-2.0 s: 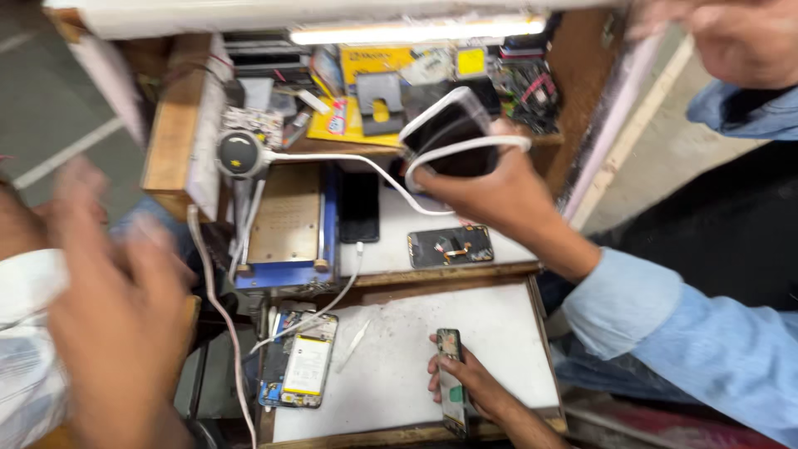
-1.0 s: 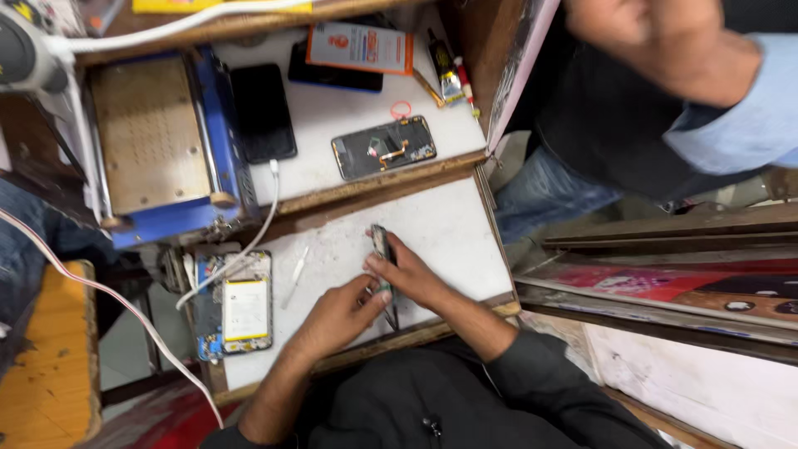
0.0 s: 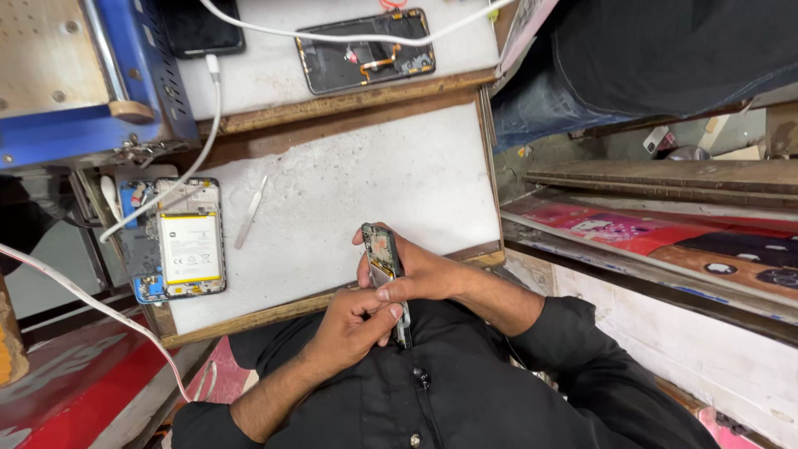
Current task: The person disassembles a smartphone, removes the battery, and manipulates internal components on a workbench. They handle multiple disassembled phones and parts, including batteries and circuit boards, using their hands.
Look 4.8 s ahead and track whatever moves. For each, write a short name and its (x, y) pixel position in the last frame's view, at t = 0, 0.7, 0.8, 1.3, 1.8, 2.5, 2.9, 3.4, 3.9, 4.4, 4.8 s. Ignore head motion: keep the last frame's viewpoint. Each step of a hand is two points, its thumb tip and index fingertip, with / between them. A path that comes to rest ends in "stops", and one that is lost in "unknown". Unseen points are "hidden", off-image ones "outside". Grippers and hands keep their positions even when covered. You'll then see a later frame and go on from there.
green opened phone with silver battery: (388, 277) (367, 250) (354, 231) (355, 232) (364, 255) (392, 303) (387, 310) (343, 234) (354, 213) (356, 214) (357, 220)
left hand: (396, 311)/(393, 328) (381, 271)/(375, 292) (374, 253)/(372, 276) (373, 251)/(380, 267) (382, 281)/(375, 294) (402, 346)/(403, 353) (397, 352)/(396, 360) (372, 263)/(369, 266) (373, 230)/(375, 247) (370, 231)/(380, 245) (369, 236)/(372, 248)
right hand: (380, 298)/(356, 241) (382, 267)/(345, 222) (381, 279)/(345, 217) (379, 264)/(355, 201) (392, 267)/(359, 216) (388, 339)/(367, 306) (385, 346)/(361, 308) (368, 260)/(363, 241) (370, 235)/(380, 218) (377, 232)/(380, 226) (381, 230)/(383, 226)

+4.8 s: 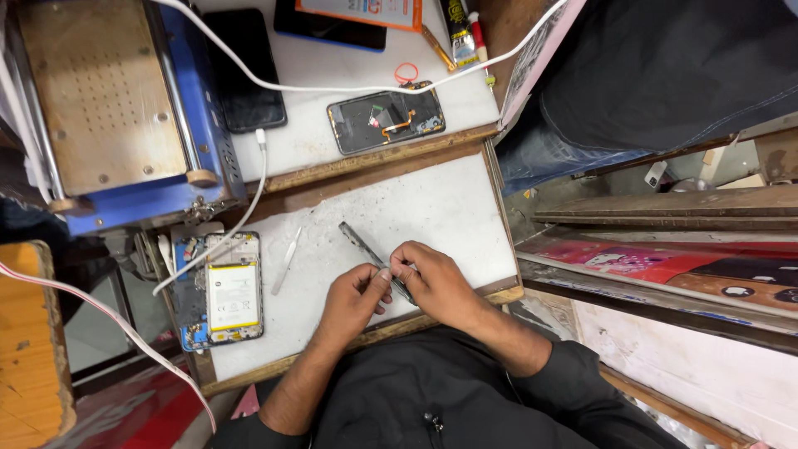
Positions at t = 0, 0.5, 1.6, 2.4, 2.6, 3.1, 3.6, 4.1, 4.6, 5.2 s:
green opened phone with silver battery: (375, 261) (375, 281) (406, 323) (405, 325) (402, 310) (405, 317) (391, 327) (389, 325) (399, 306) (400, 320)
left hand: (387, 275)/(389, 287) (394, 302)/(391, 302) (421, 363)/(420, 371) (419, 368)/(417, 375) (425, 353)/(418, 356) (431, 353)/(423, 367) (417, 365)/(405, 384) (413, 367)/(402, 383) (426, 353)/(412, 357) (414, 361)/(418, 367)
right hand: (398, 269)/(400, 265) (381, 302)/(389, 282) (404, 353)/(376, 302) (402, 358)/(377, 307) (400, 322)/(378, 260) (405, 309)/(377, 278) (394, 326)/(357, 293) (392, 325)/(354, 292) (376, 331)/(377, 255) (390, 348)/(369, 293)

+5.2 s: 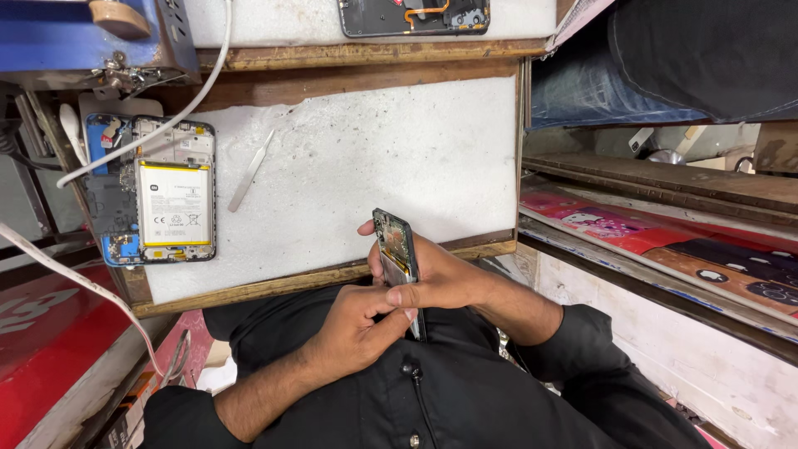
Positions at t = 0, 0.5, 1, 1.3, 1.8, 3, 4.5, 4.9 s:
green opened phone with silver battery: (399, 266) (395, 258) (367, 173) (362, 172) (363, 180) (393, 261) (383, 235) (345, 196)
left hand: (410, 313)/(412, 319) (407, 292)/(408, 307) (387, 192)/(389, 211) (387, 190)/(391, 210) (385, 195)/(388, 214) (408, 328)/(391, 312) (390, 283)/(385, 278) (366, 252)/(333, 196)
right hand: (389, 299)/(364, 229) (383, 272)/(354, 217) (386, 222)/(394, 175) (405, 199)/(408, 191) (395, 211)/(396, 208) (387, 307)/(367, 246) (377, 262)/(357, 215) (394, 216)/(318, 171)

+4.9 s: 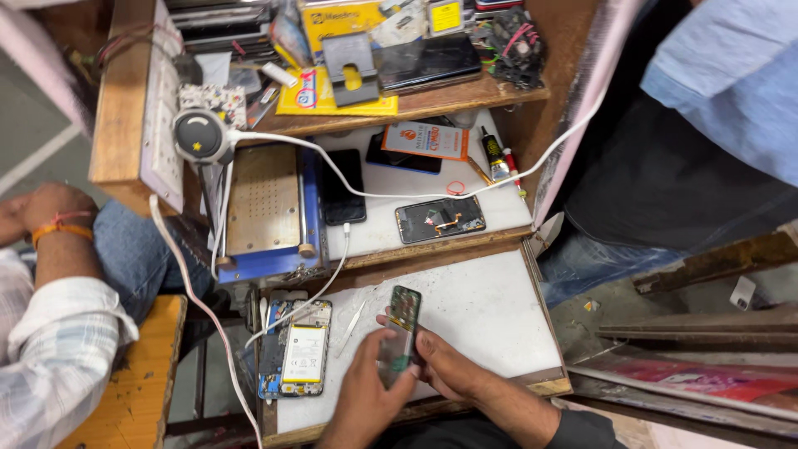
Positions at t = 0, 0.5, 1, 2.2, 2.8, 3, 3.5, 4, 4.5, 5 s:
green opened phone with silver battery: (399, 332) (275, 190) (268, 202) stops
phone frame with white and yellow battery: (304, 348) (304, 348) (304, 348) (304, 348) (304, 348) (304, 348) (304, 348) (317, 340) (409, 335) (399, 340)
left hand: (412, 368)/(390, 330) (295, 207)/(268, 186) (314, 352)/(310, 341) (376, 410)/(374, 406) (379, 406)/(377, 404) (380, 407)/(378, 404) (321, 361)/(304, 345) (339, 363)/(314, 331) (397, 363)/(391, 326) (337, 350)/(328, 347)
right hand: (423, 333)/(383, 318) (434, 341)/(425, 318) (444, 339)/(432, 327) (458, 330)/(445, 325) (462, 335)/(448, 327) (460, 334)/(446, 327) (460, 335)/(447, 327) (462, 333)/(449, 326) (477, 334)/(469, 329) (428, 351)/(425, 332)

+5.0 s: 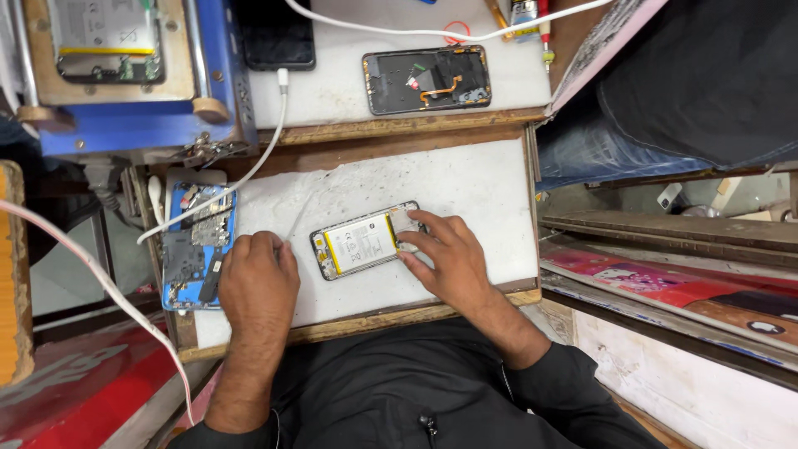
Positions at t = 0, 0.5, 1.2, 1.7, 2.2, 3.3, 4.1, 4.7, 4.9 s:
blue phone back cover with circuit parts: (198, 247) (198, 247) (198, 247) (198, 247) (198, 247) (293, 243) (308, 241) (294, 238) (298, 236)
metal tweezers: (306, 220) (306, 220) (306, 220) (306, 220) (306, 220) (306, 220) (337, 256) (360, 284) (364, 291)
left hand: (285, 248)/(273, 245) (334, 277)/(322, 241) (339, 280)/(335, 255) (332, 280)/(323, 256) (328, 281)/(320, 255) (319, 281)/(267, 242) (272, 233)/(261, 236) (309, 296)/(262, 263) (316, 281)/(271, 247)
right hand: (403, 256)/(402, 234) (420, 256)/(409, 248) (422, 260)/(418, 244) (417, 262)/(419, 252) (421, 259)/(422, 236) (435, 251)/(430, 233) (447, 248)/(442, 232) (389, 283)/(381, 266) (386, 291)/(375, 280)

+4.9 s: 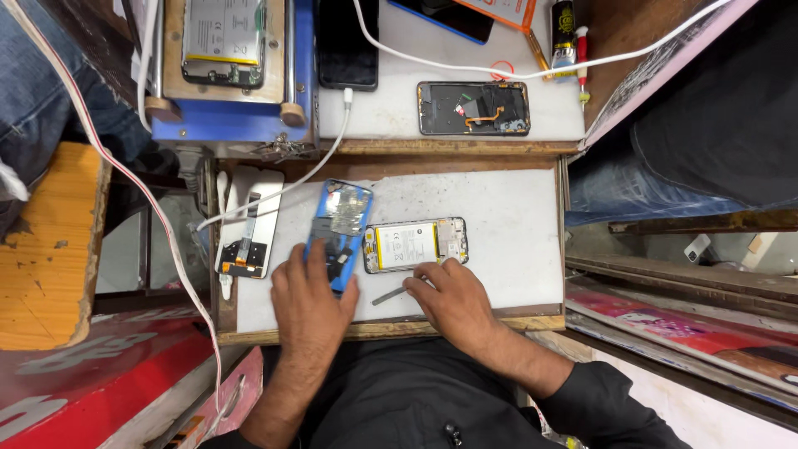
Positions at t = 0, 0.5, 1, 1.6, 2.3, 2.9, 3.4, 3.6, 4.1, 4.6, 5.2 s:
blue phone back cover with circuit parts: (338, 233) (297, 217) stops
metal tweezers: (393, 293) (520, 202) (531, 203) stops
left hand: (350, 277)/(313, 239) (378, 299)/(380, 284) (400, 278)/(394, 247) (417, 276)/(439, 254) (419, 280)/(439, 261) (418, 286)/(435, 264) (422, 284)/(437, 254) (426, 286)/(440, 253) (425, 286)/(441, 248) (401, 279)/(378, 235) (419, 286)/(380, 239)
right hand: (416, 293)/(407, 281) (528, 218)/(531, 212) (488, 254)/(486, 235) (460, 278)/(450, 258) (459, 276)/(452, 259) (455, 278)/(450, 259) (455, 279)/(450, 270) (455, 276)/(452, 259) (457, 277)/(450, 261) (449, 241)/(447, 218) (450, 243)/(458, 198)

